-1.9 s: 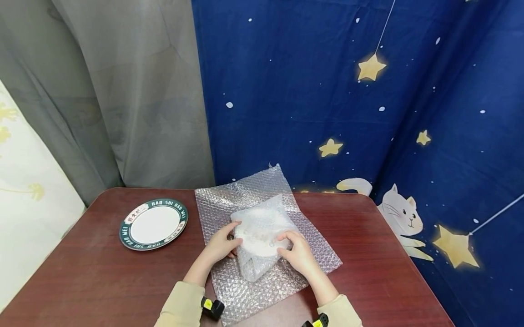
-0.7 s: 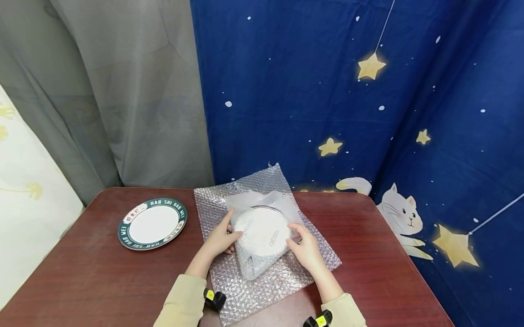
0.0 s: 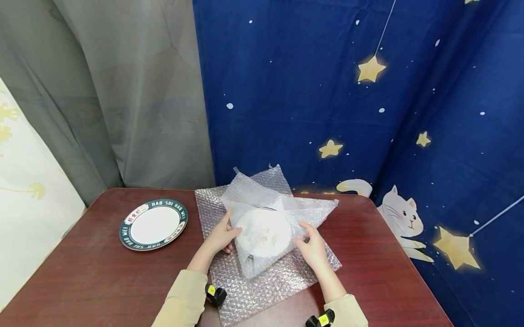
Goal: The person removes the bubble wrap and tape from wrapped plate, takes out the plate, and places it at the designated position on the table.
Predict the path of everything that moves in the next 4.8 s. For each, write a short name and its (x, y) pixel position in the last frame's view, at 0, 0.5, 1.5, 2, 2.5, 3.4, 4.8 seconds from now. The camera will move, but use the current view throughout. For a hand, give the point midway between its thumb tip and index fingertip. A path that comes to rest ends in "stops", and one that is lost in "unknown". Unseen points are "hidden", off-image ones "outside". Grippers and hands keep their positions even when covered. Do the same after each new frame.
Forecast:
left hand: (230, 218) (231, 219) (233, 226) (237, 234) (239, 241) (235, 244) (225, 237)
right hand: (293, 231) (294, 233) (287, 235) (267, 243) (256, 250) (262, 254) (266, 259)

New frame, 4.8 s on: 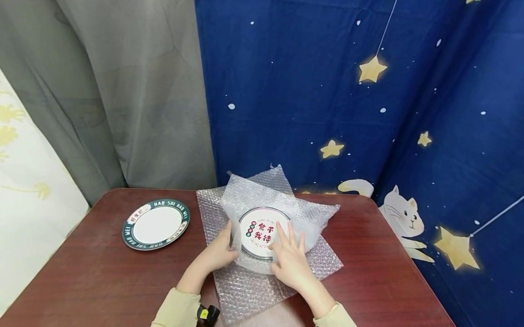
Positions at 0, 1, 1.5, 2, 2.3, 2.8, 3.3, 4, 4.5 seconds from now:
left hand: (227, 236) (209, 220) (203, 221) (209, 240) (210, 245) (224, 248) (233, 242) (238, 239) (237, 238)
right hand: (267, 258) (290, 254) (294, 253) (298, 263) stops

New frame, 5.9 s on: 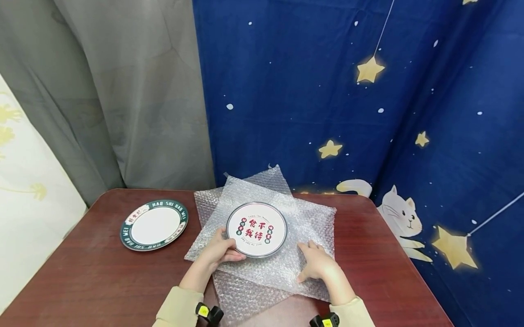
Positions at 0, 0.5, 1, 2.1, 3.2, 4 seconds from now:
white plate with red Chinese characters: (256, 230) (247, 223) (238, 217) (210, 207) (185, 205) (172, 207)
left hand: (228, 238) (220, 232) (207, 227) (179, 221) (159, 221) (146, 224)

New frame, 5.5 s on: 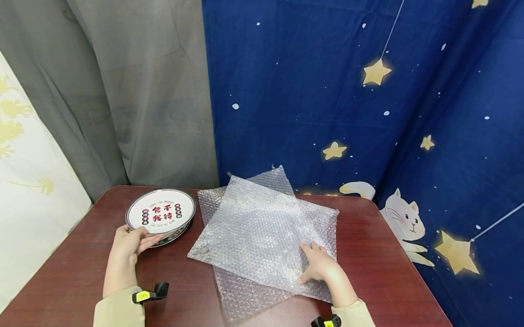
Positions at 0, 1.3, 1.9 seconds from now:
white plate with red Chinese characters: (161, 213) (156, 219) (155, 221)
left hand: (132, 230) (125, 236) (129, 241)

